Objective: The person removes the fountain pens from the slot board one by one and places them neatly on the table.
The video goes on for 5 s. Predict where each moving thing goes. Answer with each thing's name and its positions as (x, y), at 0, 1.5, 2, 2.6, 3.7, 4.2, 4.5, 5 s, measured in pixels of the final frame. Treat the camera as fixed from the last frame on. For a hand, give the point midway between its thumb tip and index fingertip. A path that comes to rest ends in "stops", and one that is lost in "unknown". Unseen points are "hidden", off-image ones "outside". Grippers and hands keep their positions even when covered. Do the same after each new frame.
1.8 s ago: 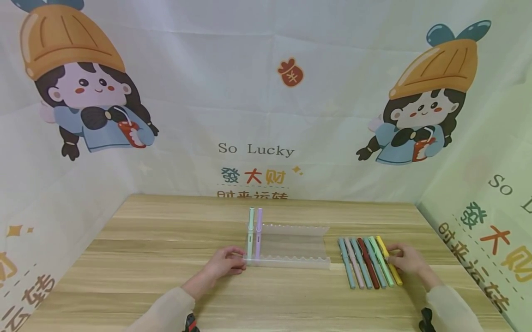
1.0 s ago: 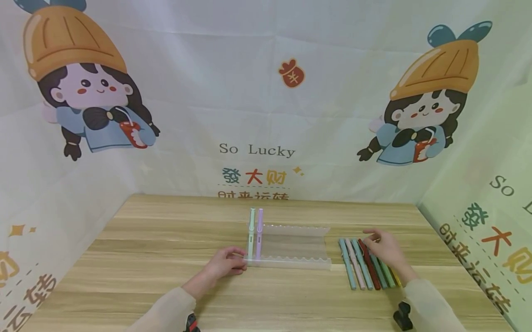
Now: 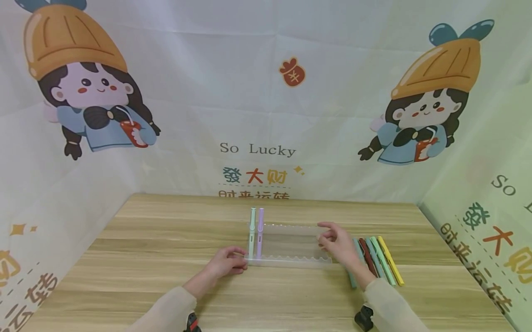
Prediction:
lavender fountain pen: (260, 233) (260, 233) (260, 233) (260, 234) (272, 230) (289, 230) (302, 232) (318, 235)
right hand: (309, 226) (261, 228) (258, 226) (256, 225) (267, 220) (282, 220) (294, 221) (308, 223)

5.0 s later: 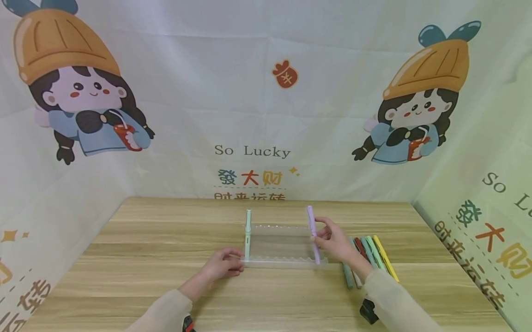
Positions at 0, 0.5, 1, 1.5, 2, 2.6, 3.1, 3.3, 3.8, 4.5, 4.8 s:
lavender fountain pen: (314, 235) (331, 237) (350, 240) (369, 242) (383, 246) (393, 252) (395, 256) stops
right hand: (304, 224) (319, 226) (338, 228) (354, 230) (365, 233) (377, 242) (379, 246) (378, 246) (376, 245) (364, 229) (346, 221)

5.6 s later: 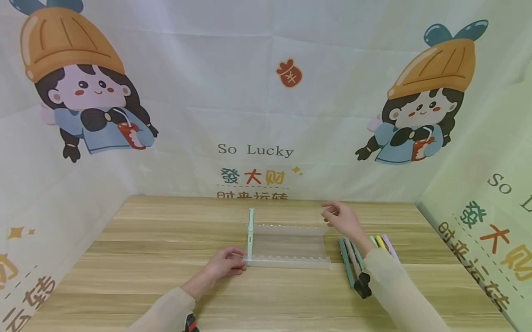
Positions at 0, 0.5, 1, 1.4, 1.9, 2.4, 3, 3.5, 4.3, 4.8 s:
pale mint green fountain pen: (250, 234) (250, 234) (250, 234) (250, 234) (250, 234) (250, 234) (250, 234) (261, 225) (291, 227) (319, 229)
right hand: (312, 206) (292, 204) (274, 208) (259, 209) (250, 207) (247, 207) (246, 209) (257, 198) (285, 197) (307, 198)

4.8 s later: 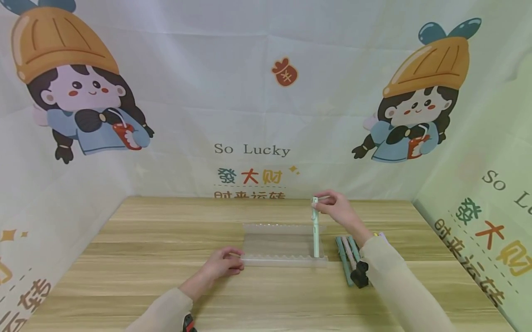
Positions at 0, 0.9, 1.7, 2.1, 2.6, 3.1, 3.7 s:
pale mint green fountain pen: (316, 228) (367, 241) (406, 255) (408, 258) (404, 257) (400, 255) (399, 256)
right hand: (304, 198) (347, 209) (376, 223) (379, 227) (379, 230) stops

